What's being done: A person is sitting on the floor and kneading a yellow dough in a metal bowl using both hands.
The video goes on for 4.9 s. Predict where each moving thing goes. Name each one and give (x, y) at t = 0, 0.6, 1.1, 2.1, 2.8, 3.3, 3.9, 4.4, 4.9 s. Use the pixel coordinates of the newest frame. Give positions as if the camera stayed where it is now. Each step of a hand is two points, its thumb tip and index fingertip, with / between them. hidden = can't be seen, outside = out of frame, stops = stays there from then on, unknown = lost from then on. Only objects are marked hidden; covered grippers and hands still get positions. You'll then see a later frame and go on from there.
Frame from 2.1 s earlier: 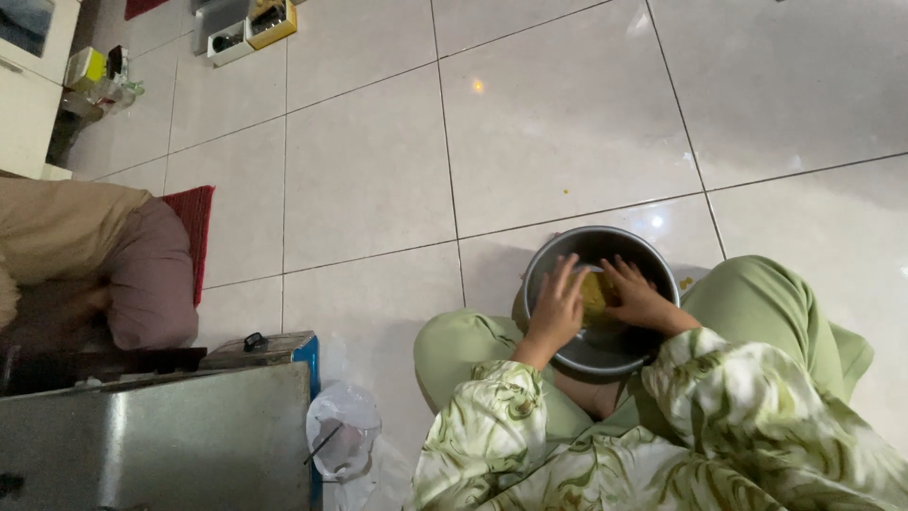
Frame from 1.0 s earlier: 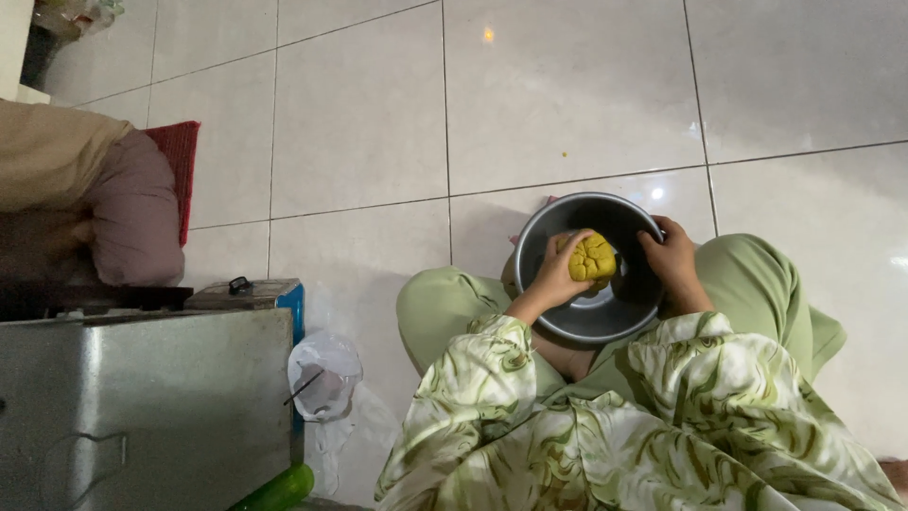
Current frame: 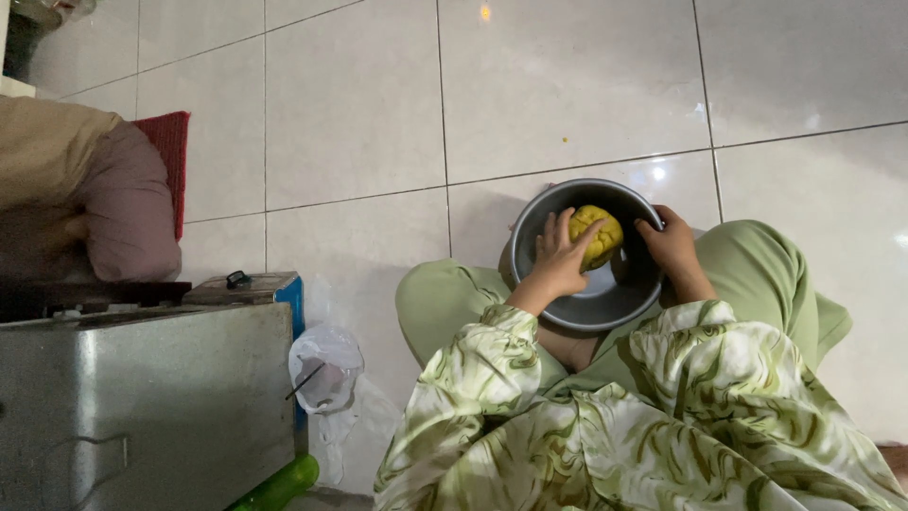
yellow dough ball: (594, 236) (601, 225) (585, 265) (581, 251) (571, 244) (571, 259) (563, 239) (577, 255) (582, 237)
left hand: (583, 274)/(603, 220) (606, 245)/(603, 205) (575, 292)/(586, 251) (567, 262)/(570, 242) (520, 223)/(522, 197) stops
right hand: (640, 222)/(645, 209) (638, 225)/(646, 211) (634, 230)/(642, 212) (587, 274)/(579, 222) (566, 268)/(564, 222) (567, 287)/(559, 243) (558, 253)/(563, 229) (577, 284)/(580, 241) (582, 265)/(584, 216)

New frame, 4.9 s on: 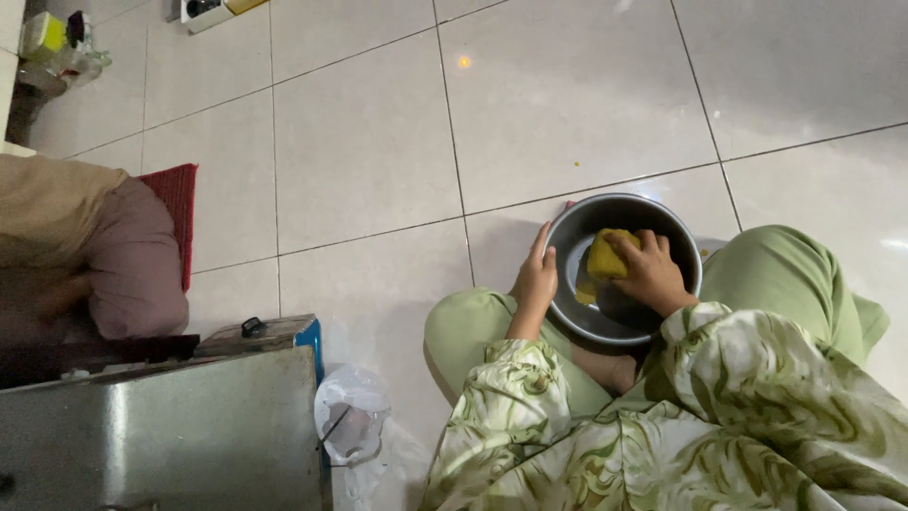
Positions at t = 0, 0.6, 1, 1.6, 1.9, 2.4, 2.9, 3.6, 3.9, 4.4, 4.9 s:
yellow dough ball: (610, 255) (589, 288) (602, 264) (581, 267) (605, 260) (595, 283) (615, 262) (621, 252) (624, 257) (613, 271) (607, 258)
left hand: (552, 250)/(549, 223) (553, 244)/(553, 218) (542, 252)/(534, 229) (546, 253)/(538, 227) (564, 251)/(540, 224) (582, 266)/(568, 269) (579, 243)/(579, 232) (585, 256)/(604, 262) (617, 250)/(603, 227) (594, 247)/(594, 250) (608, 264)/(607, 240)
right hand: (613, 283)/(611, 235) (593, 308)/(586, 264) (602, 272)/(613, 230) (582, 294)/(590, 242) (609, 272)/(616, 226) (590, 266)/(595, 259) (630, 230)/(618, 231) (605, 268)/(616, 270) (643, 228)/(638, 198) (626, 238)/(625, 240) (614, 255)/(610, 247)

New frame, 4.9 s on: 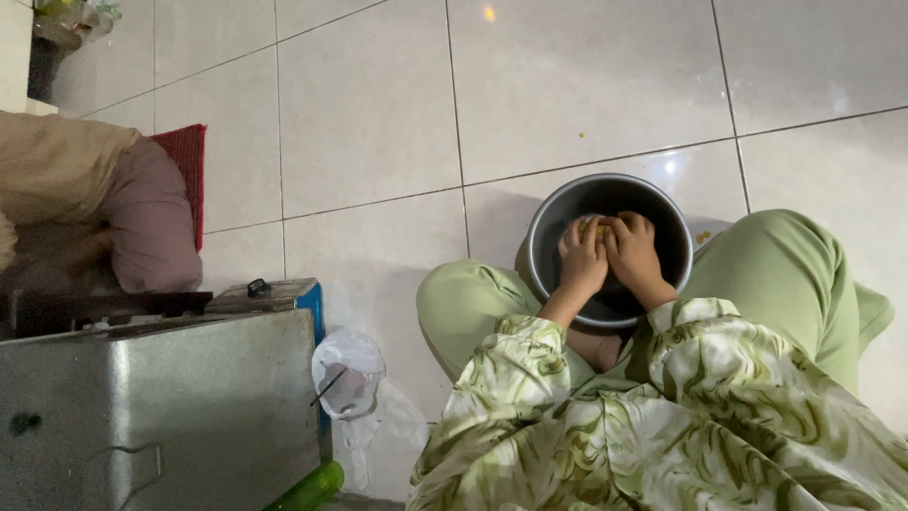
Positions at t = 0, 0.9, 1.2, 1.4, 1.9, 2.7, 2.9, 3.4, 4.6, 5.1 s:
yellow dough ball: (600, 236) (593, 274) (592, 273) (605, 261) (589, 272) (582, 261) (572, 252) (606, 245) (613, 262) (622, 236)
left hand: (600, 242)/(603, 217) (549, 217)/(551, 190) (542, 218)/(545, 191) (541, 217)/(545, 190) (540, 218)/(542, 194) (542, 223)/(540, 198) (544, 226)/(542, 200) (628, 265)/(622, 238) (650, 274)/(644, 245) (626, 259)/(623, 220)
right hand: (607, 233)/(604, 225) (564, 251)/(578, 244) (562, 237)/(573, 227) (580, 295)/(572, 266) (597, 284)/(565, 256) (573, 287)/(576, 244) (561, 264)/(573, 226) (672, 213)/(684, 192) (660, 217)/(669, 199) (659, 217)/(667, 202)

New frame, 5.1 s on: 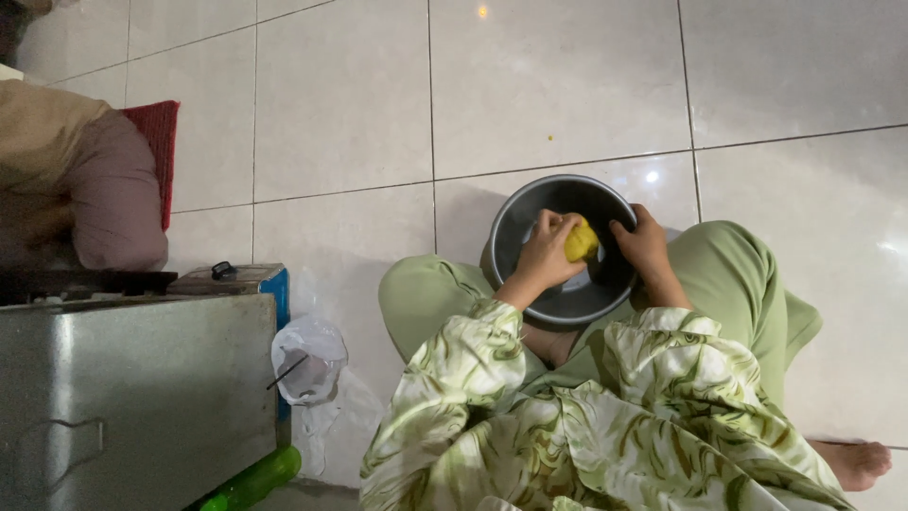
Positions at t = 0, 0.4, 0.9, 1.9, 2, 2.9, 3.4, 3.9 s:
yellow dough ball: (577, 240) (581, 240) (575, 246) (566, 263) (565, 262) (568, 259) (572, 238) (554, 250)
left hand: (580, 262)/(578, 225) (597, 260)/(591, 230) (570, 274)/(579, 237) (567, 296)/(577, 247) (576, 297)/(577, 246) (556, 299)/(565, 248) (558, 264)/(557, 212) (557, 284)/(576, 237)

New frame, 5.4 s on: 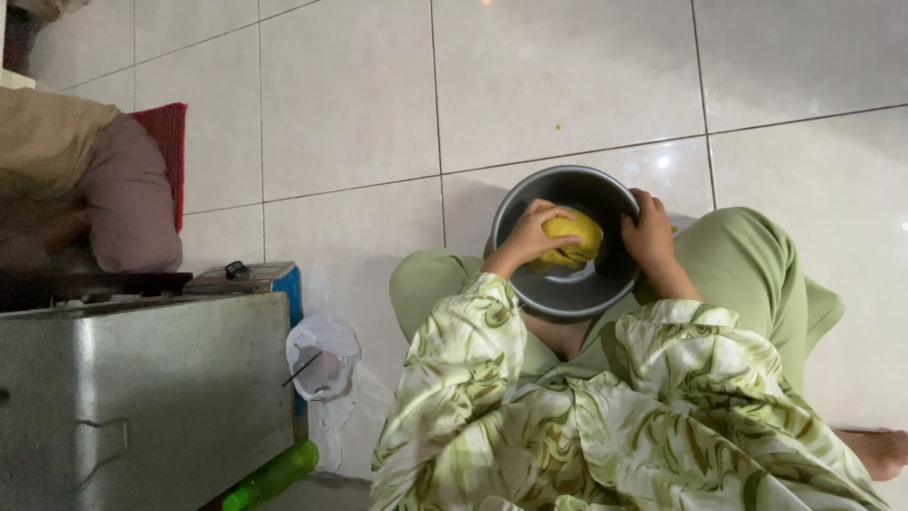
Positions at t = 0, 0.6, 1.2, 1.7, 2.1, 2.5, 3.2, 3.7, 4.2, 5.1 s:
yellow dough ball: (570, 238) (557, 243) (566, 252) (565, 235) (566, 262) (557, 241) (559, 251) (558, 263) (548, 232) (545, 240)
left hand: (579, 239)/(573, 217) (539, 266)/(545, 220) (550, 274)/(554, 227) (552, 256)/(551, 209) (550, 283)/(556, 236) (537, 240)/(536, 206) (540, 222)/(543, 218) (537, 221)/(535, 230) (474, 218)/(528, 187) (505, 213)/(533, 199)
right hand: (625, 220)/(631, 194) (566, 274)/(564, 216) (580, 279)/(570, 231) (584, 263)/(573, 213) (566, 288)/(567, 234) (577, 270)/(570, 216) (564, 235)/(566, 227) (569, 247)/(576, 231) (536, 257)/(544, 222) (533, 272)/(530, 250)

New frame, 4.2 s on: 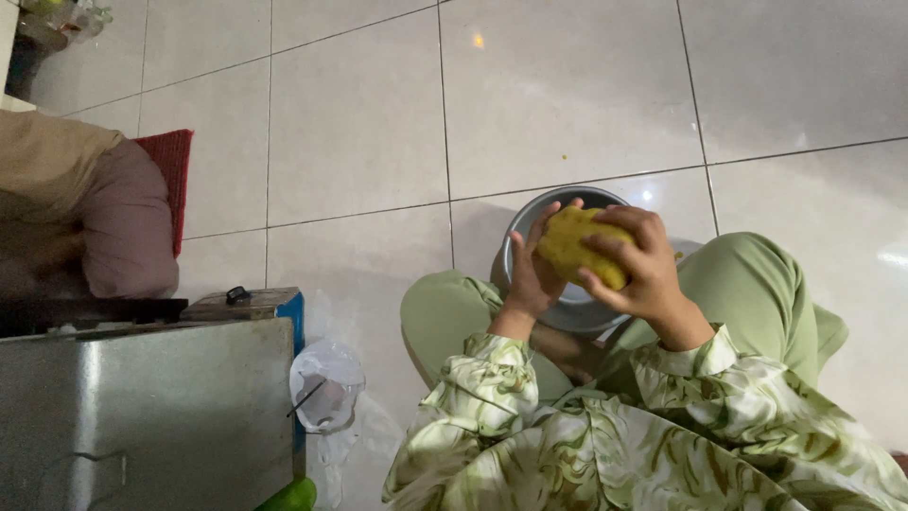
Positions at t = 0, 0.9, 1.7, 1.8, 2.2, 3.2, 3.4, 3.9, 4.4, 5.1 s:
left hand: (508, 234)/(559, 205) (535, 230)/(561, 217) (570, 239)/(567, 219) (572, 260)/(575, 228) (558, 251)/(542, 232) (568, 244)/(566, 236) (568, 245)/(568, 240) (549, 229)/(558, 245) (565, 246)/(555, 223) (572, 246)/(563, 238)
right hand: (576, 271)/(585, 237) (570, 287)/(567, 264) (589, 250)/(591, 223) (582, 269)/(586, 226) (574, 273)/(567, 233) (582, 276)/(569, 236) (573, 272)/(570, 229) (569, 250)/(585, 227) (592, 226)/(591, 222) (592, 243)/(600, 239)

